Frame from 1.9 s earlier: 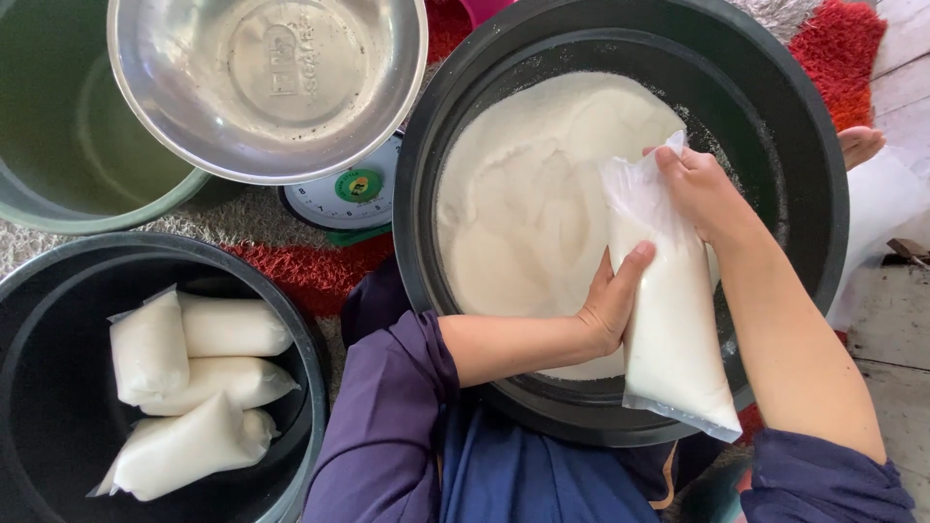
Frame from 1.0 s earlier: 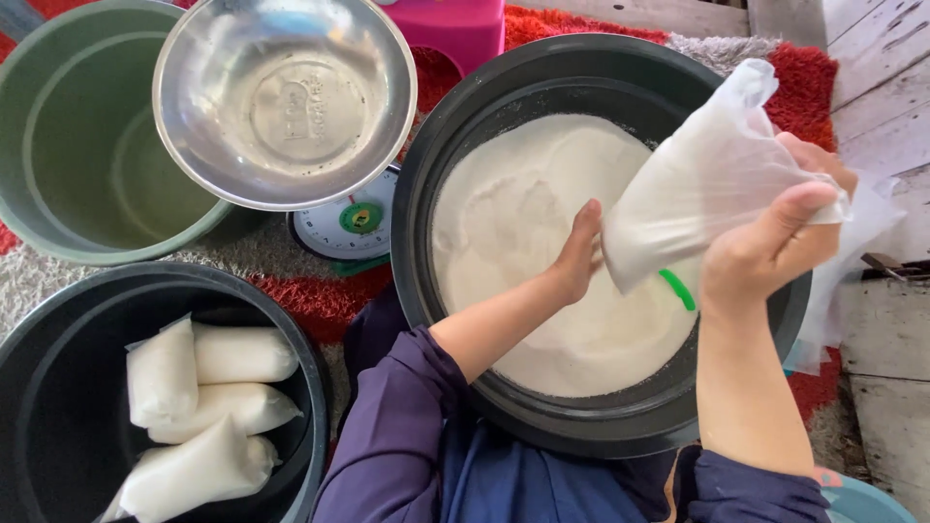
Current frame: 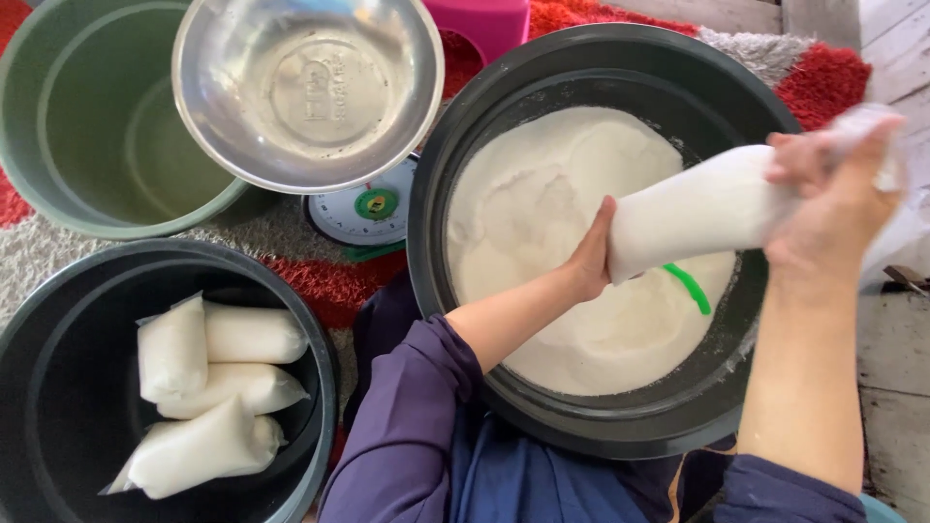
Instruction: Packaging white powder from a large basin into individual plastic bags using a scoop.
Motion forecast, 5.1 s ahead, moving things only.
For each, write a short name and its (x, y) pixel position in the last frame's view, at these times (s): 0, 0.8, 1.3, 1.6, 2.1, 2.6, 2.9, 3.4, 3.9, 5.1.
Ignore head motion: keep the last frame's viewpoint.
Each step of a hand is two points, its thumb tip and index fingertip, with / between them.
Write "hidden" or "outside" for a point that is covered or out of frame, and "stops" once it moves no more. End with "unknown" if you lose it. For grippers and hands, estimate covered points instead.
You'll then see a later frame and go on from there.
clear plastic bag of white powder: (719, 203) (347, 41) (337, 71) (329, 73) (329, 73) (329, 73) (329, 73) (329, 73) (329, 73) (707, 217)
left hand: (606, 198)/(636, 213) outside (252, 5)/(231, 6) (403, 86)/(394, 33) (591, 214)/(592, 189) (616, 194)/(589, 198) (578, 218)/(577, 187) (573, 210)/(576, 184) (567, 203)/(567, 180) (522, 194)/(537, 178)
right hand: (894, 132)/(829, 161) (454, 6)/outside (413, 61)/(414, 39) (514, 160)/(530, 103) (620, 228)/(634, 238) (633, 220)/(635, 227) (631, 219)/(641, 198) (571, 185)/(591, 141) (422, 61)/(437, 30) (804, 268)/(808, 246)

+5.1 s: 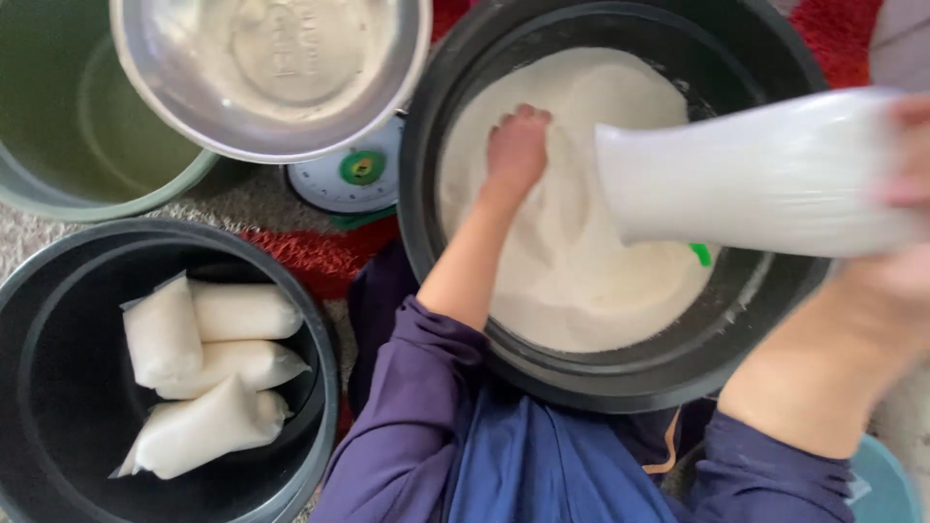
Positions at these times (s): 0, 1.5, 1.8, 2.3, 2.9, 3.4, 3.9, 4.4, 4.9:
clear plastic bag of white powder: (756, 177) (676, 213) (689, 208) (695, 213) (706, 215) (712, 215) (691, 209) stops
left hand: (531, 142)/(546, 122) (669, 187)/(658, 184) (670, 184)/(658, 175) (677, 192)/(663, 183) (690, 196)/(677, 187) (712, 217)/(703, 176) (676, 188)/(672, 181) (677, 188)/(670, 173) (672, 176)/(666, 163)
right hand: (868, 225)/(875, 198) (702, 227)/(748, 142) (761, 183)/(802, 145) (744, 202)/(761, 188) (765, 214)/(774, 214) (762, 198)/(765, 198) (741, 188)/(755, 187) (745, 186)/(741, 190) (756, 190)/(768, 183)

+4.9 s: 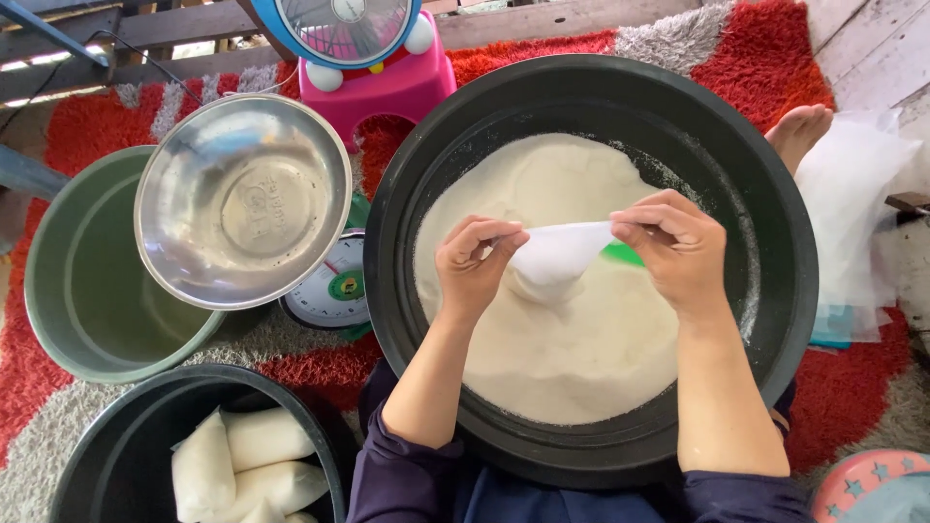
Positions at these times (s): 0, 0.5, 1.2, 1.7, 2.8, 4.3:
left hand: (531, 233)/(521, 224) (542, 251)/(509, 204) (537, 236)/(528, 232) (546, 251)/(536, 234) (549, 247)/(550, 219) (539, 253)/(537, 254)
right hand: (607, 227)/(615, 220) (578, 235)/(583, 233) (582, 232)/(588, 233) (585, 242)/(587, 222) (598, 215)/(603, 212) (563, 265)/(546, 236)

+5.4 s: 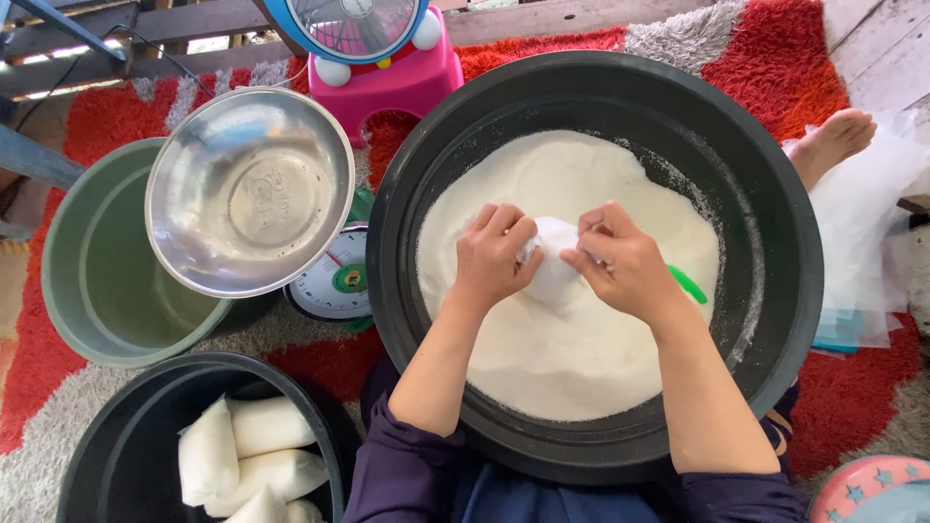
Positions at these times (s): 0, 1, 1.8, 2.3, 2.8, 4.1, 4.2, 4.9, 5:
left hand: (538, 243)/(528, 240) (537, 252)/(537, 255) (549, 263)/(542, 232) (547, 244)/(541, 242) (542, 252)/(540, 250) (530, 253)/(518, 254) (534, 256)/(519, 251) (542, 261)/(528, 272) (546, 264)/(532, 274)
right hand: (565, 249)/(590, 264) (558, 233)/(563, 256) (563, 264)/(558, 255) (556, 243)/(557, 236) (558, 248)/(555, 263) (578, 231)/(576, 214) (583, 231)/(585, 183) (558, 218)/(547, 230) (560, 216)/(550, 228)

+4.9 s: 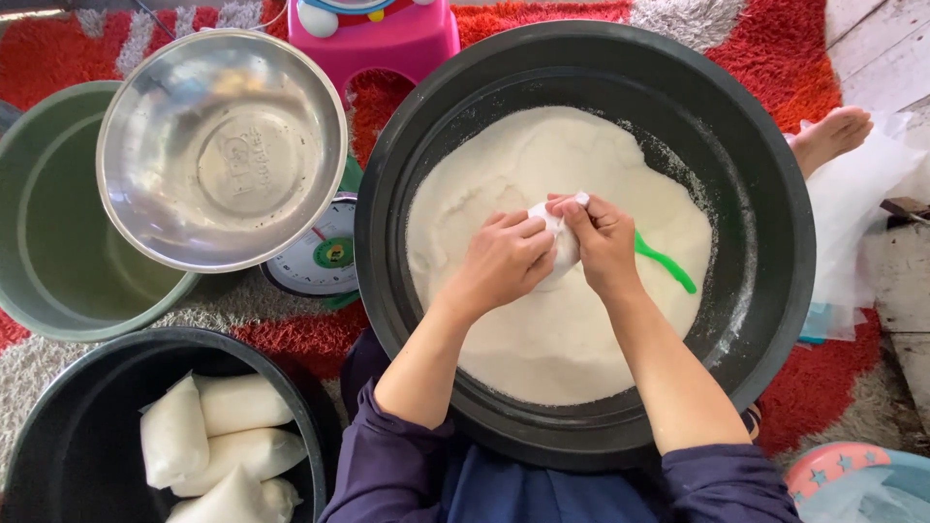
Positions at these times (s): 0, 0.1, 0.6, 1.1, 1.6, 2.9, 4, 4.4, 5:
left hand: (549, 247)/(534, 257) (553, 250)/(538, 260) (556, 270)/(565, 215) (548, 235)/(558, 229) (560, 242)/(555, 246) (566, 246)/(563, 245) (553, 234)/(553, 230) (550, 242)/(546, 220) (563, 234)/(566, 243)
right hand: (567, 202)/(553, 214) (569, 200)/(556, 213) (590, 200)/(565, 186) (571, 203)/(559, 207) (572, 197)/(565, 207) (567, 197)/(561, 202) (564, 223)/(572, 215) (563, 230)/(559, 234) (575, 227)/(570, 241)

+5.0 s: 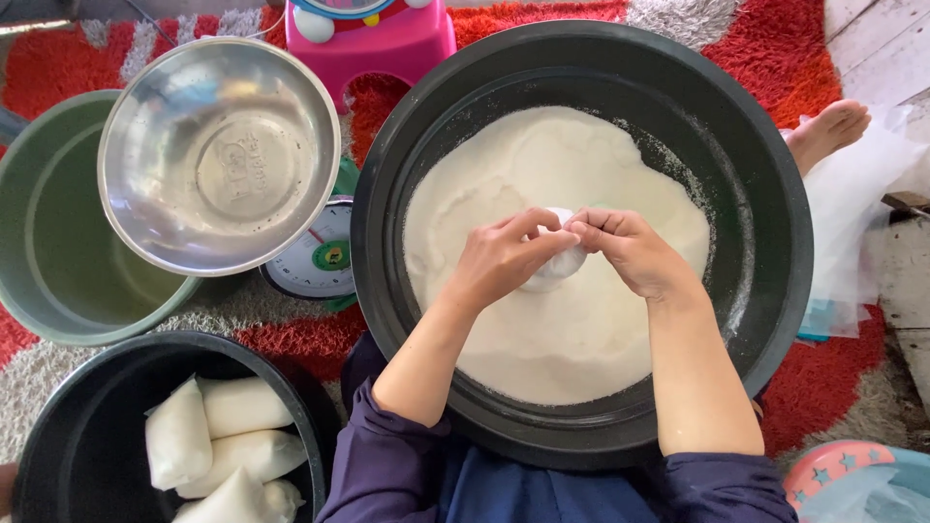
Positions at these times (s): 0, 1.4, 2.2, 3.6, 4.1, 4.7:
clear plastic bag of white powder: (559, 253) (550, 246) (530, 201) (571, 207) (555, 200) (540, 190)
left hand: (558, 233)/(561, 242) (562, 302)/(563, 202) (503, 191)/(446, 157) (566, 246)/(489, 161) (567, 253)/(508, 178) (552, 241)/(476, 178)
right hand: (571, 226)/(565, 240) (565, 217)/(565, 208) (583, 193)/(590, 169) (670, 171)/(632, 182) (655, 176)/(594, 164) (634, 179)/(589, 166)

